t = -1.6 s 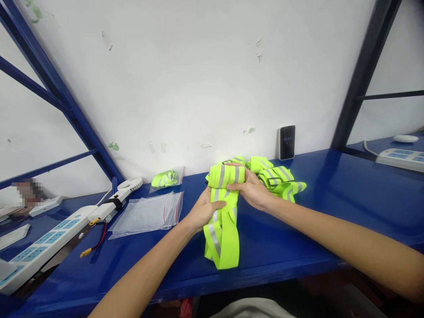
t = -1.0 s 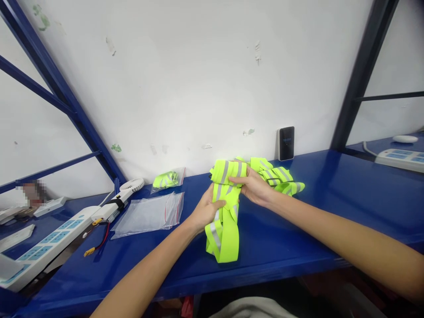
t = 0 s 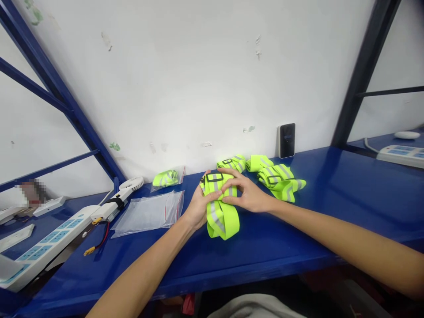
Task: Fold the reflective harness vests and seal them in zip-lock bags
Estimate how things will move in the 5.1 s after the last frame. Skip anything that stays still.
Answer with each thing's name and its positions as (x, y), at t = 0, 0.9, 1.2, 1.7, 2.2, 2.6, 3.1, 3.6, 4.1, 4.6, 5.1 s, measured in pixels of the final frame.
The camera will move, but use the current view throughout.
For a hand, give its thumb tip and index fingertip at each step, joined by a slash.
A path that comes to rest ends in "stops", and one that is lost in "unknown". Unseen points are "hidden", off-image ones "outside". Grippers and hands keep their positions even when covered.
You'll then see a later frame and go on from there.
neon yellow reflective harness vest: (221, 203) (218, 191) (218, 190) (216, 185) (216, 188) (217, 188) (214, 185) (222, 199) (223, 194) (222, 188) (221, 186)
left hand: (222, 192)/(214, 173) (219, 190)/(208, 173) (218, 188)/(207, 173) (215, 185)/(203, 173) (217, 189)/(212, 176) (214, 193)/(210, 177) (211, 182)/(208, 176) (217, 189)/(216, 182) (220, 191)/(220, 183) (219, 194)/(219, 181) (219, 194)/(216, 181)
right hand: (224, 200)/(222, 192) (223, 194)/(219, 182) (221, 198)/(214, 192) (229, 192)/(225, 169) (223, 202)/(213, 181) (224, 200)/(211, 189) (224, 198)/(211, 180) (224, 202)/(210, 207) (226, 202)/(210, 197) (227, 196)/(214, 193) (223, 194)/(216, 189)

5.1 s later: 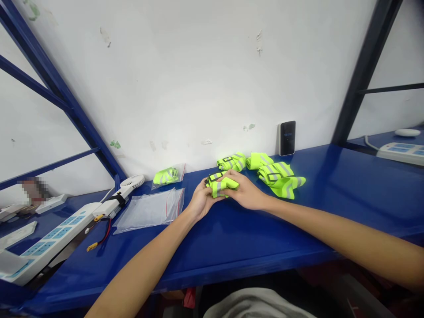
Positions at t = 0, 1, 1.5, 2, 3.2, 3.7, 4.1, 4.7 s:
neon yellow reflective harness vest: (221, 184) (226, 196) (222, 191) (221, 190) (228, 197) (228, 191) (229, 191) (231, 179)
clear zip-lock bag: (152, 209) (152, 209) (152, 209) (152, 209) (152, 209) (152, 209) (152, 209) (182, 181)
left hand: (219, 191)/(216, 178) (231, 202)/(224, 186) (228, 199)/(213, 187) (227, 198)/(218, 177) (233, 208)/(227, 186) (228, 208)/(223, 174) (167, 220)/(169, 185) (197, 193)/(200, 165)
right hand: (223, 191)/(216, 186) (220, 186)/(223, 188) (220, 184)/(221, 179) (220, 187)/(226, 190) (229, 186)/(227, 194) (228, 181)/(225, 183) (226, 176)/(226, 183) (232, 163)/(228, 170)

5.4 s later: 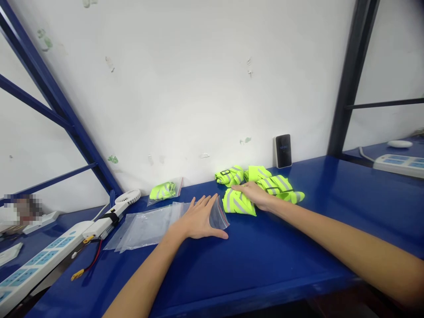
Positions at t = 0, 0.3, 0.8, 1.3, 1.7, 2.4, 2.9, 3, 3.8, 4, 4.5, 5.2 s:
neon yellow reflective harness vest: (238, 202) (237, 203) (237, 211) (234, 205) (233, 208) (222, 204) (210, 205) (207, 204) (223, 226) (226, 229) (231, 226) (237, 242)
clear zip-lock bag: (199, 215) (198, 213) (198, 213) (201, 206) (204, 203) (202, 205) (213, 209) (211, 209) (223, 220) (228, 231) (233, 229) (240, 244)
left hand: (226, 239)/(219, 194) (228, 231)/(217, 193) (233, 234)/(225, 193) (233, 229)/(222, 188) (227, 218)/(228, 190) (226, 217)/(221, 189) (237, 220)/(245, 202) (236, 219)/(240, 197) (203, 189)/(209, 189) (213, 198)/(217, 198) (218, 200)/(219, 202) (222, 206)/(221, 209)
right hand: (230, 187)/(239, 193) (228, 188)/(231, 194) (226, 196)/(225, 202) (227, 189)/(228, 189) (228, 190)/(227, 189) (228, 201)/(220, 193) (226, 204)/(230, 201) (226, 205)/(228, 201) (229, 189)/(229, 193) (232, 196)/(229, 195) (229, 201)/(232, 202) (227, 204)/(226, 207)

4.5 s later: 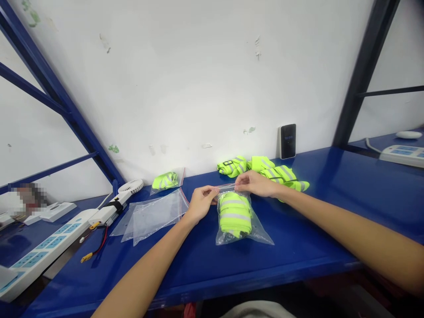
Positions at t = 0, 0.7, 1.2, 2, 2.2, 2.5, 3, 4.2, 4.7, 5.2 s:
neon yellow reflective harness vest: (235, 214) (241, 229) (241, 229) (237, 234) (222, 229) (216, 227) (210, 221) hidden (196, 172) (196, 172)
clear zip-lock bag: (237, 216) (244, 231) (245, 230) (238, 236) (222, 228) (215, 226) (209, 223) hidden (198, 171) (198, 171)
neon yellow reflective harness vest: (233, 167) (233, 167) (233, 167) (233, 167) (233, 167) (233, 167) (233, 167) (233, 167) (230, 168) (234, 184)
left hand: (222, 189)/(222, 191) (226, 195)/(225, 197) (224, 196)/(226, 198) (220, 194)/(212, 201) (210, 189)/(201, 196) (207, 188)/(199, 195) (204, 184)/(200, 190) (216, 195)/(217, 196) (232, 214)/(233, 213) (224, 204)/(230, 191)
right hand: (233, 190)/(235, 192) (231, 192)/(229, 196) (229, 195)/(229, 199) (230, 197)/(236, 200) (229, 191)/(237, 196) (226, 192)/(240, 193) (220, 195)/(241, 194) unknown

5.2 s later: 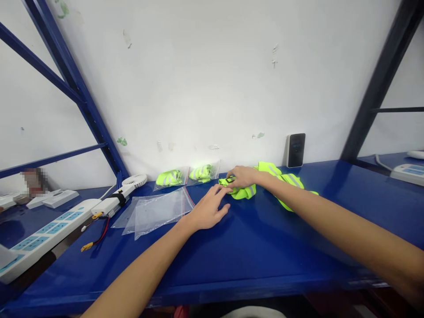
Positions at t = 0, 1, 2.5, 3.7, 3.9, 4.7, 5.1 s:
neon yellow reflective harness vest: (239, 187) (237, 213) (247, 234) (242, 245) (238, 245) (252, 245) (251, 247)
left hand: (229, 206)/(236, 193) (227, 214)/(238, 196) (213, 180)/(211, 172) (221, 183)/(218, 179) (226, 186)/(222, 182) (225, 189)/(229, 186) (231, 194)/(232, 184)
right hand: (227, 188)/(227, 179) (241, 204)/(234, 199) (240, 196)/(226, 182) (246, 214)/(232, 185) (241, 196)/(232, 184) (237, 190)/(232, 183) (237, 193)/(233, 188)

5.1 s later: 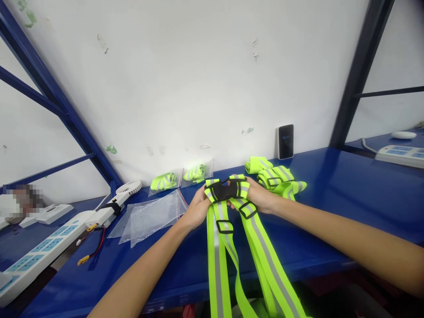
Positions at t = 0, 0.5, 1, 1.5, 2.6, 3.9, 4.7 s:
neon yellow reflective harness vest: (242, 243) (239, 245) (239, 247) (238, 244) (236, 245) (232, 246) (231, 243)
left hand: (221, 193)/(222, 183) (212, 183)/(217, 186) (220, 188)/(219, 186) (223, 191)/(220, 185) (223, 193)/(221, 184) (221, 199)/(220, 198) (218, 195)/(219, 193)

